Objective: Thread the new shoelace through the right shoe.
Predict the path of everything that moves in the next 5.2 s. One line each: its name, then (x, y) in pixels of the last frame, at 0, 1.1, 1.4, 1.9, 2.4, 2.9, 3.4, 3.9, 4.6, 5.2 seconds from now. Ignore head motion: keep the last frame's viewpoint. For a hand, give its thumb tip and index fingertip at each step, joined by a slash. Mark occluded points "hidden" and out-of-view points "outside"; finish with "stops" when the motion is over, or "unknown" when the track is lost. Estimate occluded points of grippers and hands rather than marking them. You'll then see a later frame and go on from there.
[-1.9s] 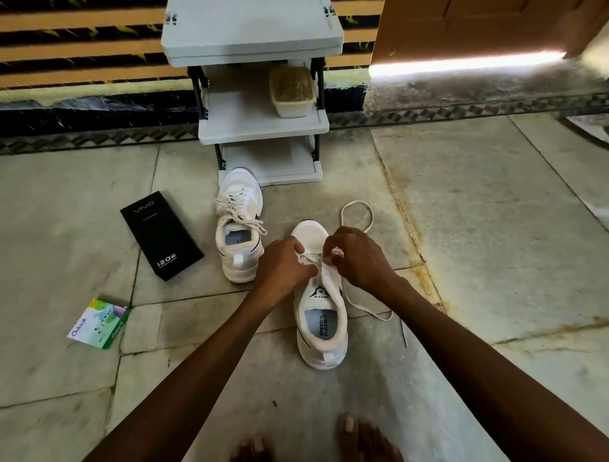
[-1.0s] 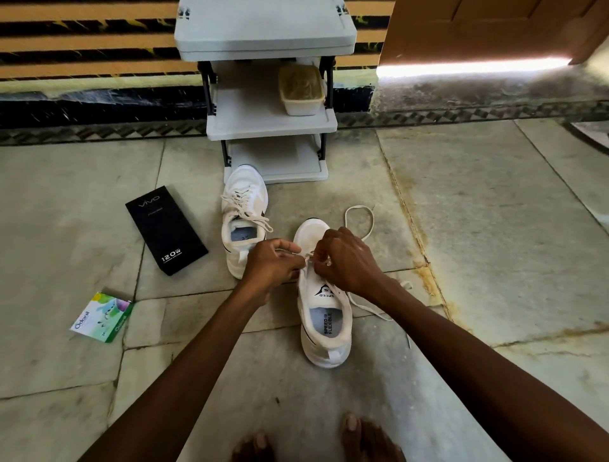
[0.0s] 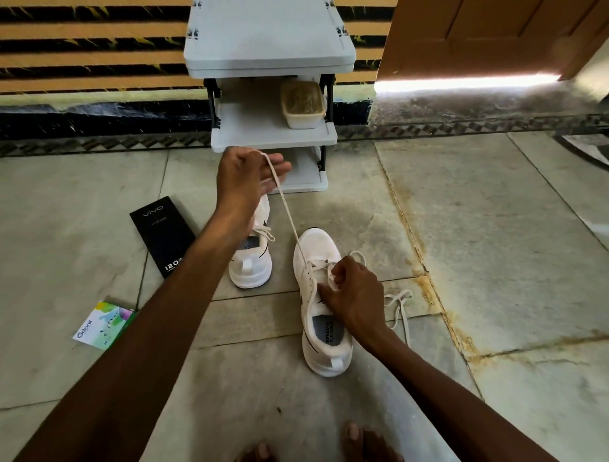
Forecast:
white shoelace: (303, 253) (324, 265) (323, 264) (314, 261) (316, 261) (331, 269) (335, 270) (335, 269) (349, 257) (342, 254)
left hand: (259, 158)/(266, 161) (301, 253)/(301, 260) (298, 251)/(300, 260) (304, 207)/(310, 227) (291, 242)/(292, 241) (322, 270)/(330, 256) (326, 275)/(327, 241) (333, 273)/(330, 240) (332, 278)/(331, 243) (329, 269)/(327, 254)
right hand: (318, 285)/(335, 275) (321, 283)/(334, 282) (320, 283)/(334, 281) (321, 282)/(333, 284) (320, 280)/(333, 282) (342, 274)/(336, 275) (342, 274)/(335, 272) (343, 269)/(335, 271) (398, 171)/(401, 171) (353, 180)/(351, 197)

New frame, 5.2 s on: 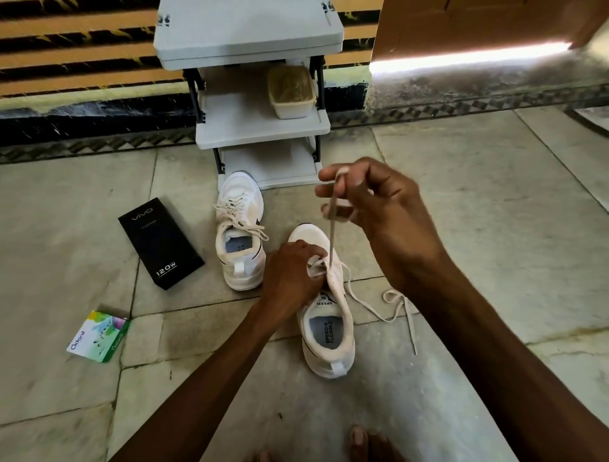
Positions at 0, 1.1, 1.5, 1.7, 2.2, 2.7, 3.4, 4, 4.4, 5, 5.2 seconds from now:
white shoelace: (333, 259) (344, 271) (346, 272) (348, 286) (346, 284) (344, 249) (330, 240) (320, 225) (332, 241) (337, 253) (332, 254)
left hand: (326, 268)/(324, 252) (317, 273)/(317, 252) (315, 272)/(316, 255) (315, 271)/(315, 253) (315, 270)/(315, 252) (330, 233)/(329, 240) (294, 188)/(300, 192) (247, 156)/(275, 175) (284, 194)/(299, 194) (322, 276)/(306, 265) (311, 274)/(302, 260)
right hand: (342, 176)/(340, 195) (356, 235)/(351, 264) (356, 272)/(353, 271) (339, 265)/(338, 268) (332, 271)/(333, 261) (326, 206)/(318, 202) (369, 290)/(369, 295) (355, 266)/(356, 272) (345, 252)/(342, 274) (343, 258)/(337, 258) (324, 266)/(326, 262)

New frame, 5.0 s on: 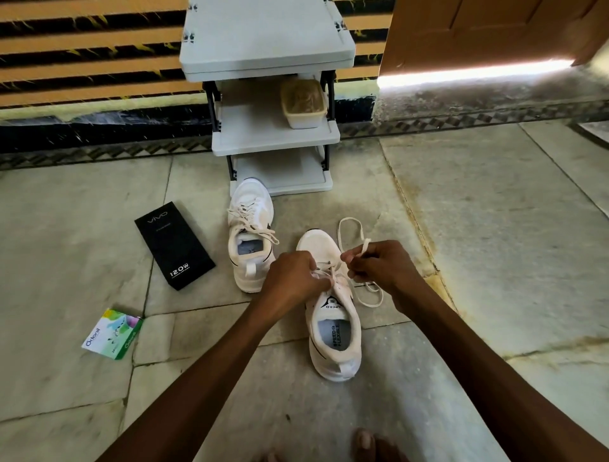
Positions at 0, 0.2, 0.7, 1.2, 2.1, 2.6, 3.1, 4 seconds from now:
white shoelace: (345, 257) (341, 258) (325, 261) (322, 266) (323, 265) (319, 268) (308, 270) (312, 272)
left hand: (331, 279)/(315, 268) (320, 277)/(311, 263) (308, 282)/(303, 268) (306, 277)/(306, 271) (306, 277)/(309, 278) (306, 274)/(305, 277) (260, 188)/(261, 184) (307, 219)/(316, 223)
right hand: (351, 262)/(346, 262) (333, 269)/(335, 266) (314, 272)/(317, 271) (315, 276)/(318, 278) (319, 274)/(322, 270) (315, 283)/(325, 262) (314, 287)/(336, 263) (316, 281)/(337, 269)

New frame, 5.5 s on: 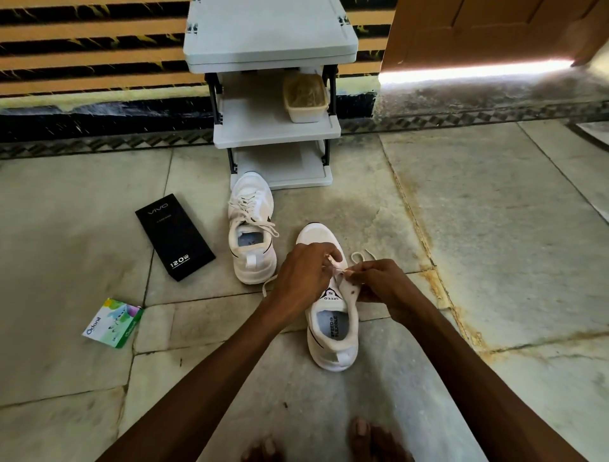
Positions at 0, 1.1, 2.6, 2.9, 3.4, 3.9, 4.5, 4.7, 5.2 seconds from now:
white shoelace: (341, 271) (354, 265) (353, 260) (356, 272) (354, 292) (360, 277) (361, 247) (362, 252) (365, 247)
left hand: (333, 268)/(343, 259) (331, 279)/(324, 225) (319, 277)/(325, 258) (320, 277)/(325, 259) (321, 281)/(328, 262) (335, 272)/(342, 258) (332, 188)/(332, 205) (331, 191)/(335, 207) (331, 217)/(331, 199)
right hand: (348, 277)/(344, 278) (362, 241)/(360, 240) (352, 226)/(350, 254) (360, 276)/(370, 291) (344, 269)/(346, 272) (342, 231)/(348, 259) (359, 249)/(360, 260) (374, 284)/(371, 290) (362, 259)/(357, 258)

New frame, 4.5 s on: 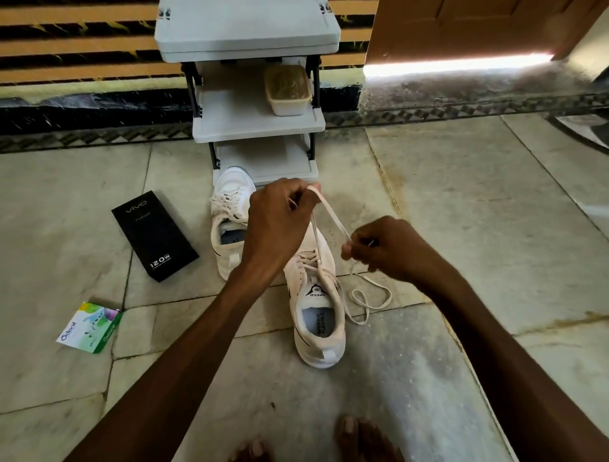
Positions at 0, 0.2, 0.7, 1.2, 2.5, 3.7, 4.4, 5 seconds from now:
white shoelace: (345, 243) (347, 248) (350, 243) (339, 257) (317, 260) (300, 264) (301, 264) (306, 261)
left hand: (315, 183)/(316, 200) (314, 186)/(319, 202) (315, 213)/(315, 194) (314, 245)/(319, 249) (290, 274)/(286, 256) (228, 184)/(238, 183) (279, 189)/(283, 187) (284, 267)/(281, 271)
right hand: (344, 245)/(345, 256) (360, 280)/(358, 286) (347, 255)/(343, 254) (338, 242)/(336, 237) (310, 271)/(314, 264) (300, 281)/(323, 256) (302, 280)/(327, 254) (302, 279)/(328, 254)

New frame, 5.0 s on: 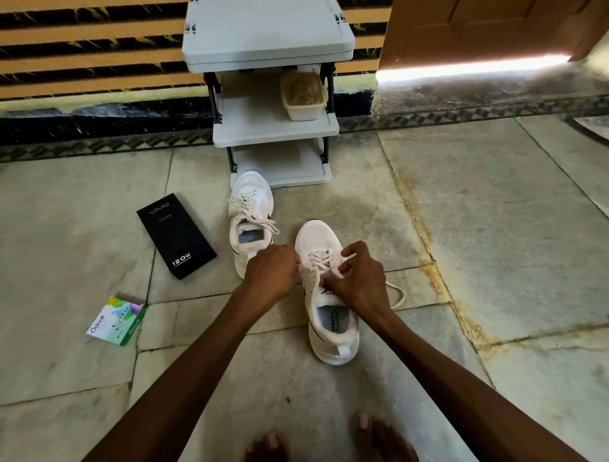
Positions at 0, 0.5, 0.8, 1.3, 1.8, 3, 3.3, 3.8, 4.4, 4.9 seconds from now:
white shoelace: (321, 260) (323, 259) (322, 259) (322, 261) (329, 266) (341, 273) (343, 273) (339, 271) (332, 267) (353, 273)
left hand: (300, 266)/(297, 270) (312, 236)/(318, 245) (301, 219)/(312, 216) (296, 257)/(302, 254) (310, 242)/(314, 244) (330, 264)/(336, 239) (333, 271)/(338, 242) (331, 273)/(330, 246) (330, 274)/(305, 240) (322, 280)/(321, 235)
right hand: (317, 277)/(342, 254) (317, 277)/(341, 255) (317, 277)/(341, 255) (319, 284)/(338, 267) (331, 280)/(340, 272) (345, 276)/(343, 278) (344, 275)/(343, 278) (339, 279)/(339, 275) (343, 274)/(345, 273) (389, 228)/(385, 218)

